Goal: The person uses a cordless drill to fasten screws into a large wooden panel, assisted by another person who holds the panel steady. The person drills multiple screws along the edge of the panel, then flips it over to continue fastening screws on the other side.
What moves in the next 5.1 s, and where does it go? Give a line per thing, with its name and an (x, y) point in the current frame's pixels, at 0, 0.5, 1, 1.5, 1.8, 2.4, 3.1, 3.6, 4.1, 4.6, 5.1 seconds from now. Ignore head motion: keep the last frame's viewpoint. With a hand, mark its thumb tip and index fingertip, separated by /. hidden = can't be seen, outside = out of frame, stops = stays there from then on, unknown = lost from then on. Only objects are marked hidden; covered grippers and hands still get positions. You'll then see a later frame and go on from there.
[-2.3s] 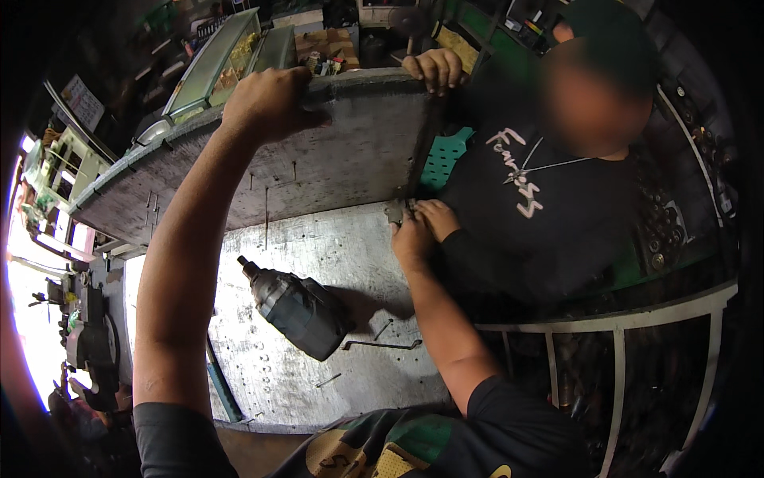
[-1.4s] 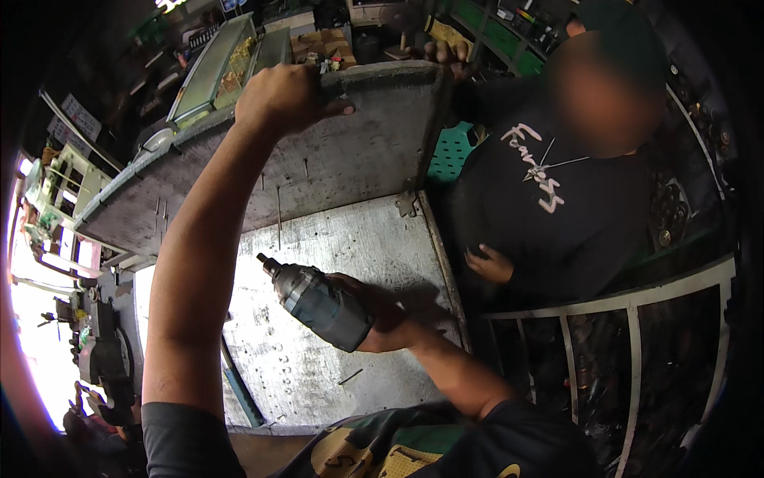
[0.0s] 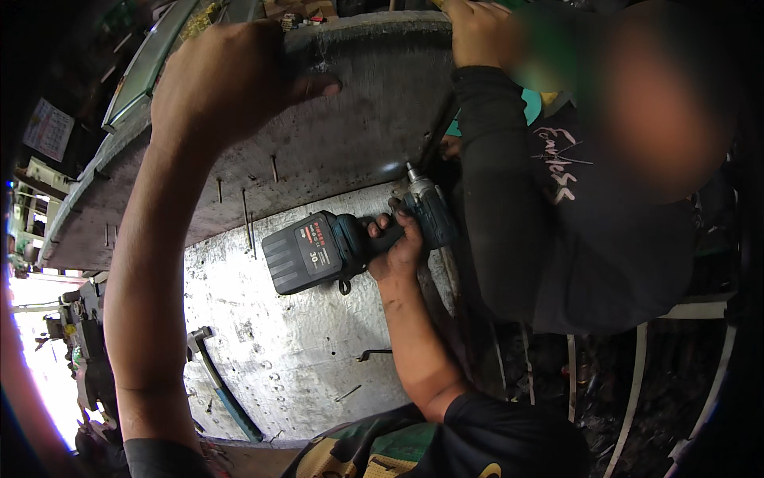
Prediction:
cordless impact drill: (376, 235) (375, 238) (372, 236) (372, 242) (381, 300) (292, 380) (279, 372) (288, 386) (283, 396) stops
large wooden panel with nails: (281, 137) (275, 138) (277, 139) (273, 137) (254, 147) (231, 160) (230, 162) (209, 174) (209, 174) (209, 174) (220, 167)
left hand: (326, 86)/(267, 63) (324, 87)/(267, 61) (327, 87)/(266, 56) (326, 85)/(271, 56) (320, 85)/(278, 50) (281, 96)/(259, 50) (327, 93)/(309, 15) (220, 425)/(190, 413) (284, 449)/(270, 443) (128, 286)/(92, 263) (232, 100)/(199, 101)
right hand: (401, 212)/(394, 204) (406, 211)/(399, 205) (398, 211)/(394, 214) (397, 223)/(390, 205) (382, 283)/(370, 286) (279, 352)/(257, 329) (276, 354)/(266, 335) (300, 360)/(284, 327) (409, 195)/(430, 183) (411, 193)/(437, 175) (407, 194)/(421, 179)

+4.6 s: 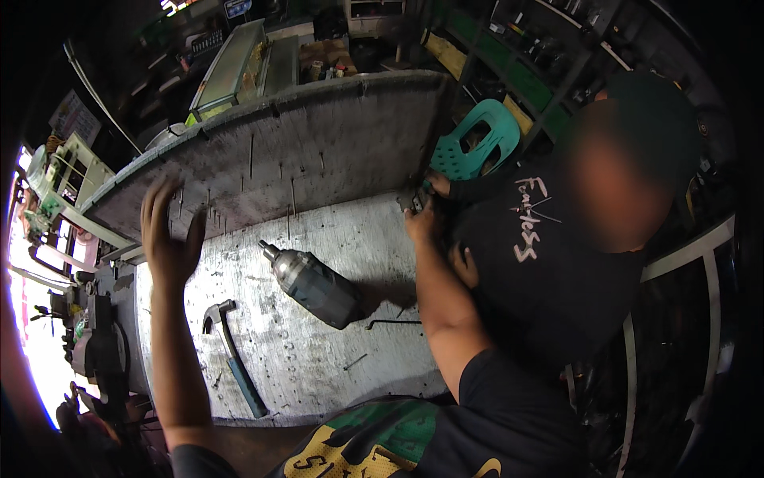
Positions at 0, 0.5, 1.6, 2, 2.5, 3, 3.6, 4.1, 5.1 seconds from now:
left hand: (199, 217)/(180, 187) (306, 110)/(278, 109) (304, 114)/(283, 108) (303, 117)/(275, 109) (302, 121)/(275, 112) (301, 124)/(269, 115) (310, 115)/(279, 111) stops
right hand: (411, 207)/(430, 193) (407, 202)/(417, 191) (419, 193)/(428, 182) (434, 150)/(428, 162) (431, 132)/(427, 147) (423, 129)/(418, 140) (441, 150)/(442, 152) (422, 137)/(430, 139) (397, 268)/(403, 251)

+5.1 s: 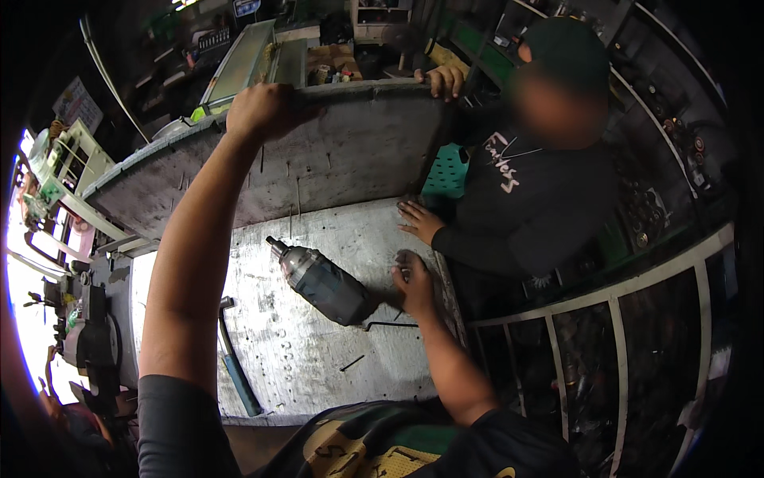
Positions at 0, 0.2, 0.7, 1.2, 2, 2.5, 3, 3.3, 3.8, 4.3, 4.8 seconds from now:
cordless impact drill: (325, 284) (325, 284) (325, 284) (325, 284) (324, 279) (303, 291) (317, 374) (392, 432) (516, 419) (513, 363) (431, 232)
large wooden panel with nails: (289, 155) (289, 153) (289, 151) (298, 149) (273, 169) (293, 160) stops
metal screw: (211, 373) (211, 373) (211, 373) (211, 373) (211, 373) (211, 373) (262, 373) (309, 370) (424, 350) (438, 312) hidden
left hand: (321, 113)/(291, 109) (318, 111)/(293, 106) (317, 112)/(289, 102) (284, 125)/(269, 96) (282, 125)/(262, 103) (189, 231)/(180, 187) (218, 376)/(213, 372) (228, 354)/(223, 345) (423, 351)/(422, 343) (432, 308)/(435, 303) (415, 216)/(433, 215)
right hand: (396, 266)/(403, 251) (408, 287)/(414, 271) (403, 286)/(405, 275) (377, 253)/(377, 248) (364, 293)/(349, 268) (342, 301)/(335, 271) (355, 351)/(347, 331) (402, 407)/(388, 393) (477, 398)/(473, 389) (478, 365)/(476, 345) (435, 244)/(438, 244)

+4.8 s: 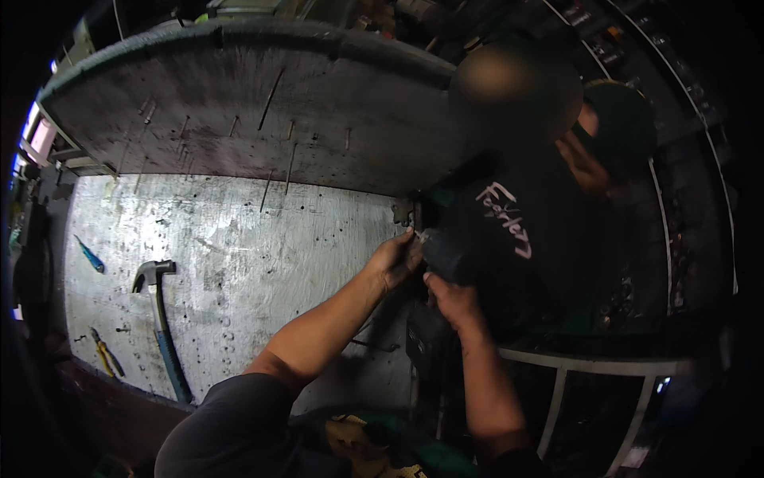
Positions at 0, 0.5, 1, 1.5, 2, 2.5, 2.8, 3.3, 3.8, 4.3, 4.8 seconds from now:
cordless impact drill: (442, 281) (432, 250) (428, 240) (432, 238) (435, 242) (429, 245) (435, 242) (438, 239) (436, 239) (439, 244) (427, 240)
left hand: (408, 229)/(427, 234) (411, 213)/(424, 212) (410, 210)/(419, 209) (410, 206)/(415, 210) (414, 207)/(422, 213) (418, 208)/(429, 211) (417, 205)/(434, 213) (415, 204)/(433, 215) (416, 203)/(433, 213) (411, 199)/(440, 212) (408, 195)/(436, 216)
right hand: (426, 276)/(427, 275) (424, 235)/(424, 238) (427, 226)/(428, 233) (427, 224)/(429, 231) (431, 225)/(431, 233) (427, 227)/(428, 235) (433, 225)/(431, 233) (436, 222)/(434, 231) (434, 222)/(433, 230) (431, 223)/(430, 230) (423, 221)/(420, 230)

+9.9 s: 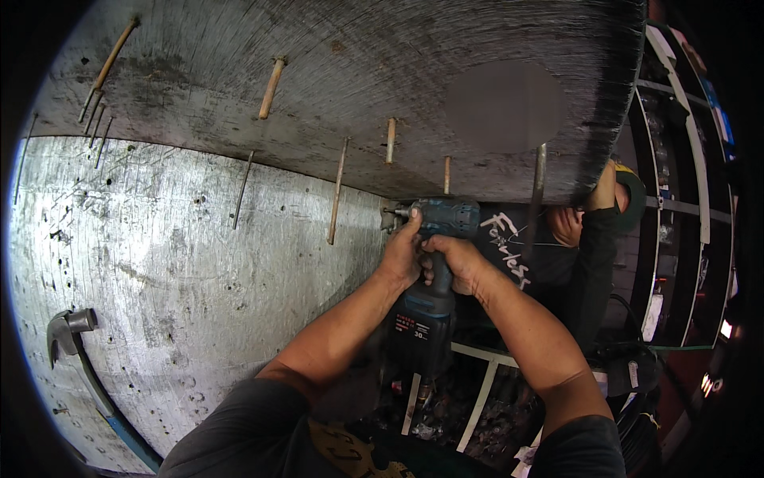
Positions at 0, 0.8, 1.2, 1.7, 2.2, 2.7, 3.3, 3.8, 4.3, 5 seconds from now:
cordless impact drill: (437, 272) (436, 273) (435, 273) (427, 271) (423, 269) (423, 271) (462, 340) (447, 423) (432, 430) (427, 439)
large wooden panel with nails: (352, 84) (352, 84) (352, 84) (352, 84) (352, 84) (352, 84) (352, 84) (352, 84) (361, 80) (343, 69)
left hand: (411, 207)/(430, 232) (410, 208)/(431, 230) (409, 207)/(431, 230) (401, 207)/(421, 232) (398, 206)/(414, 233) (396, 205)/(414, 233) (425, 271)/(445, 267) (519, 255)/(581, 233) (546, 127)/(568, 86) (529, 140)/(556, 74)
right hand: (425, 243)/(420, 249) (423, 243)/(419, 250) (422, 241)/(418, 249) (414, 240)/(410, 246) (411, 240)/(408, 247) (409, 240)/(406, 246) (439, 357)/(439, 333) (434, 428)/(440, 418) (418, 439)/(425, 429) (409, 448)/(422, 439)

